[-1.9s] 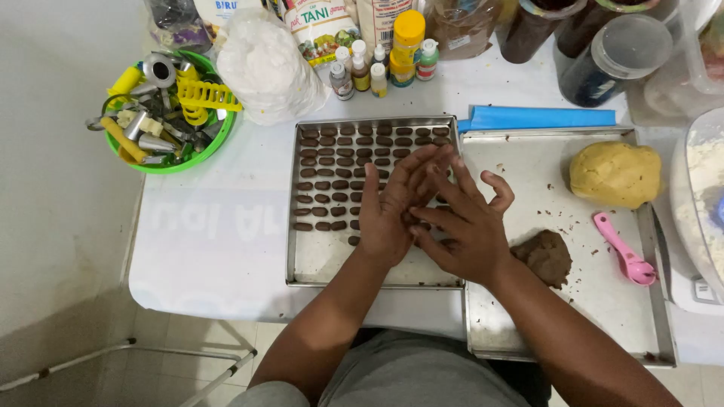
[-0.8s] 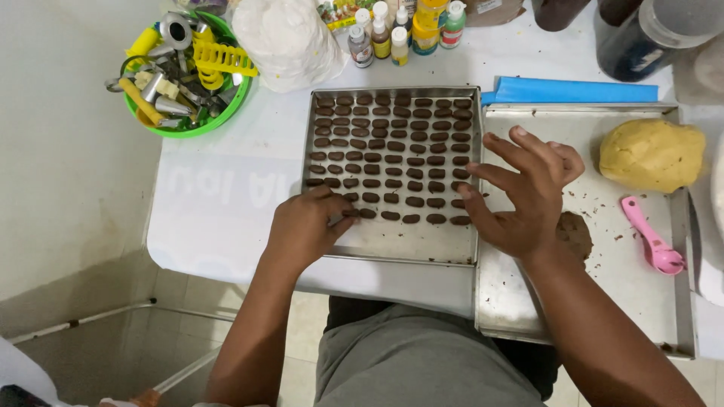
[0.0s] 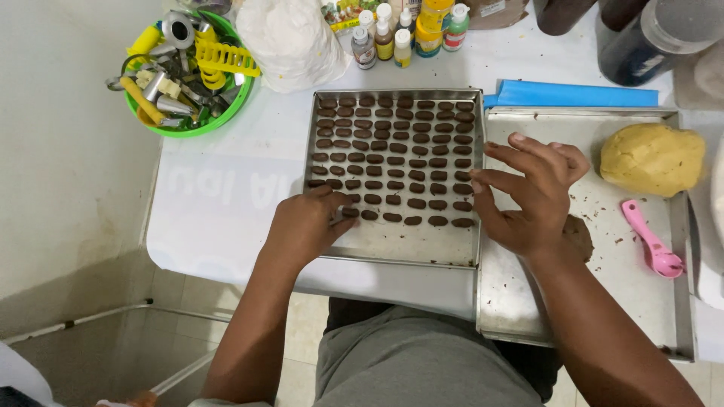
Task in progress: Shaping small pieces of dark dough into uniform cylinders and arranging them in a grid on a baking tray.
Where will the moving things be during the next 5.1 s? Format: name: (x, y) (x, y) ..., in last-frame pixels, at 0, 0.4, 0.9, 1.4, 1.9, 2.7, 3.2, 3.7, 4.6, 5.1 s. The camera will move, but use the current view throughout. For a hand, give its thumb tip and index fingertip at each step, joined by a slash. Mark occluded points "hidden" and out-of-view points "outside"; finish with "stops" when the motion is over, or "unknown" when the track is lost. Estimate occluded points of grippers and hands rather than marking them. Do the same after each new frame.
small dark dough cylinder: hidden hidden hidden hidden hidden (584, 250) (578, 265) (578, 278) (421, 202) (414, 196)
left hand: (349, 224)/(350, 205) (361, 190)/(356, 179) (434, 202)/(436, 191) (432, 199)/(436, 189) (430, 197)/(436, 187) (425, 199)/(430, 189) (424, 201)/(428, 190) (427, 202)/(431, 191) (398, 128)/(428, 139) (368, 130)/(406, 132)
right hand: (478, 171)/(475, 178) (514, 190)/(515, 181) (554, 260)/(568, 218) (570, 252)/(571, 235) (558, 246)/(577, 236) (590, 258)/(583, 238) (581, 275)/(582, 261) (582, 294)/(584, 275) (416, 221)/(417, 200) (430, 218)/(417, 206)

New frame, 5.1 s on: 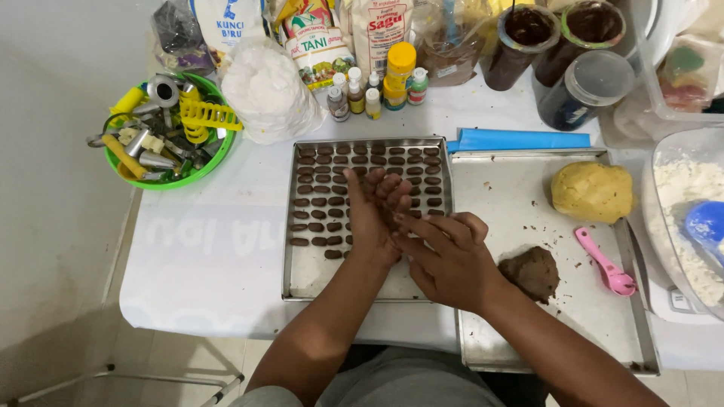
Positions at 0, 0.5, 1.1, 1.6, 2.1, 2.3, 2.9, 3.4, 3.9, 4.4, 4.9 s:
small dark dough cylinder: (396, 231) (406, 236) (410, 238) (415, 233) hidden hidden hidden (390, 245) hidden hidden hidden
left hand: (349, 173)/(384, 173) (341, 177)/(406, 144) (378, 177)/(436, 161) (386, 177)/(446, 168) (333, 181)/(385, 150) (342, 176)/(403, 149) (328, 185)/(381, 147) (311, 188)/(359, 146) (331, 188)/(388, 152) (338, 184)/(397, 156) (344, 180)/(400, 159)
right hand: (413, 250)/(400, 240) (410, 247)/(407, 211) (416, 243)/(408, 221) (419, 233)/(419, 214) (384, 276)/(376, 236) (378, 286)/(367, 247) (395, 278)/(381, 248) (397, 271)/(385, 251) (389, 262)/(380, 224) (389, 262)/(379, 221) (388, 269)/(375, 230)

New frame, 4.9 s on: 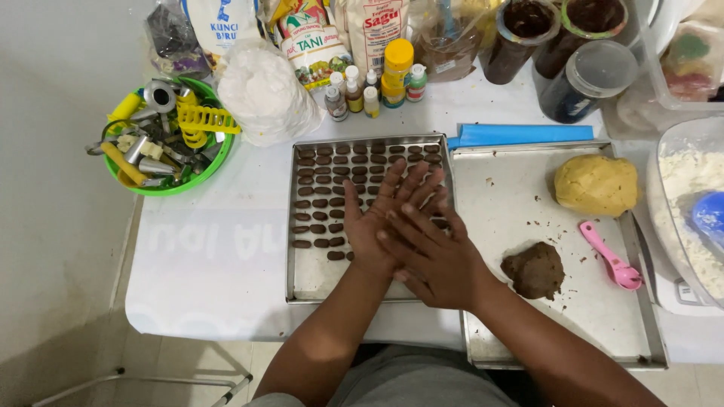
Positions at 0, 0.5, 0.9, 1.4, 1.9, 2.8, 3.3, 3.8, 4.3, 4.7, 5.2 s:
right hand: (391, 274)/(378, 235) (391, 301)/(375, 259) (393, 298)/(379, 251) (400, 289)/(388, 253) (409, 301)/(390, 260) (394, 295)/(374, 264) (394, 291)/(378, 257) (390, 285)/(377, 250) (405, 253)/(398, 213) (403, 255)/(396, 216) (395, 276)/(387, 247)

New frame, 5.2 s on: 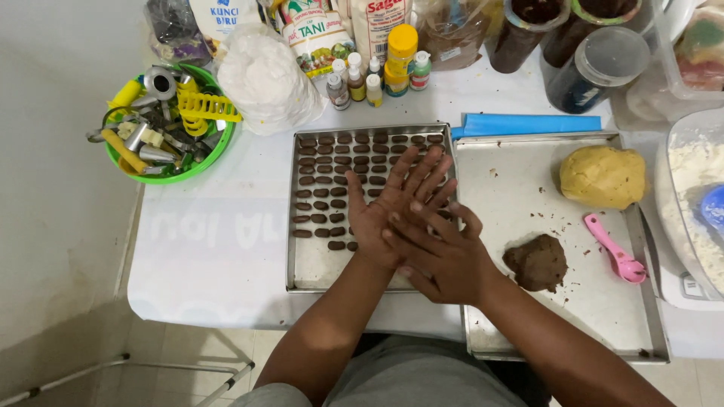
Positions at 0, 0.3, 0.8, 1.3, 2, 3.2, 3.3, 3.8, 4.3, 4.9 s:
small dark dough cylinder: hidden hidden hidden hidden (395, 246) (325, 244) (323, 242) (321, 246) stops
left hand: (346, 169)/(415, 145) (347, 174)/(416, 146) (339, 171)/(407, 142) (346, 181)/(402, 144) (328, 195)/(391, 153) (337, 247)/(340, 233) (324, 247)/(328, 236) (322, 254)/(324, 241) (318, 253)/(323, 240) (320, 253)/(318, 247)
right hand: (396, 267)/(389, 237) (400, 269)/(390, 231) (387, 278)/(375, 241) (391, 278)/(377, 250) (395, 257)/(398, 239) (421, 232)/(412, 217) (421, 232)/(411, 219) (421, 233)/(409, 223) (425, 233)/(413, 228) (426, 232)/(414, 227)

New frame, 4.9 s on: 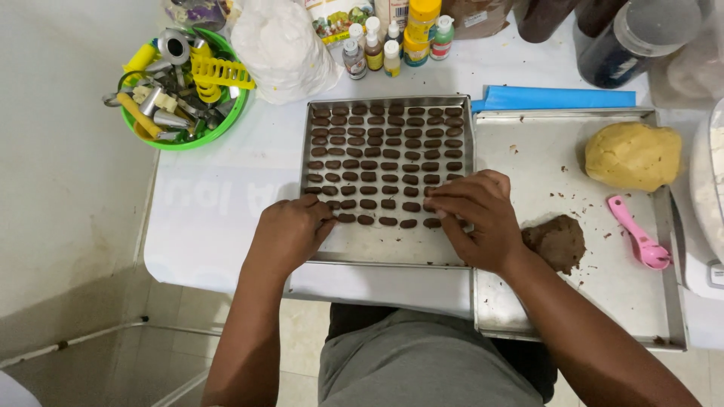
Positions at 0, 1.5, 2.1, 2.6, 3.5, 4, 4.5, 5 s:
small dark dough piece: hidden hidden (573, 232) (576, 235) (517, 228) hidden hidden hidden
left hand: (330, 225)/(328, 219) (434, 257)/(442, 246) (455, 257)/(438, 249) (454, 260)/(434, 252) (462, 218)/(468, 210) (355, 156)/(425, 131) (384, 159)/(452, 142) (331, 161)/(394, 121)
right hand: (437, 207)/(425, 201) (544, 234)/(557, 231) (567, 241)/(564, 232) (571, 241)/(578, 243) (507, 238)/(523, 242) (402, 230)/(399, 199) (374, 275)/(372, 211) (392, 275)/(377, 238)

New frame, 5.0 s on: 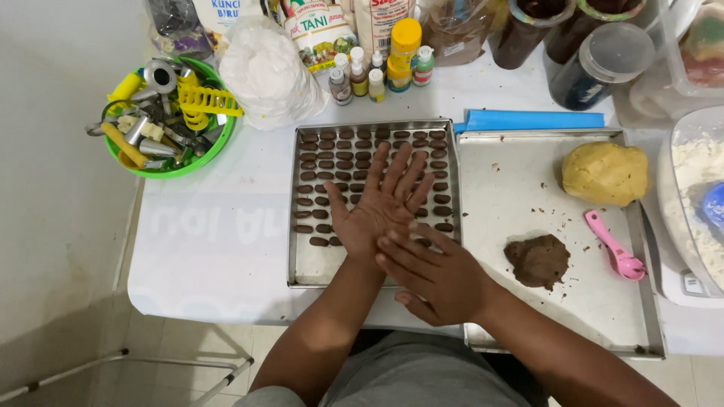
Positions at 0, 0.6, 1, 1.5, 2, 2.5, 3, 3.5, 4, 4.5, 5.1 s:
left hand: (325, 184)/(386, 143) (368, 175)/(412, 169) (372, 177)/(408, 192) (371, 178)/(412, 192) (363, 178)/(407, 187) (362, 177)/(404, 181) (347, 181)/(408, 167) (332, 185)/(394, 152) (359, 194)/(418, 156) (319, 191)/(380, 150) (312, 192)/(369, 151)
right hand: (392, 297)/(375, 260) (416, 238)/(412, 198) (527, 240)/(524, 214) (544, 258)/(536, 247) (565, 254)/(554, 242) (566, 252)/(565, 236) (424, 232)/(417, 215) (404, 239)/(399, 206) (379, 276)/(374, 222) (382, 283)/(370, 235) (399, 258)/(391, 221)

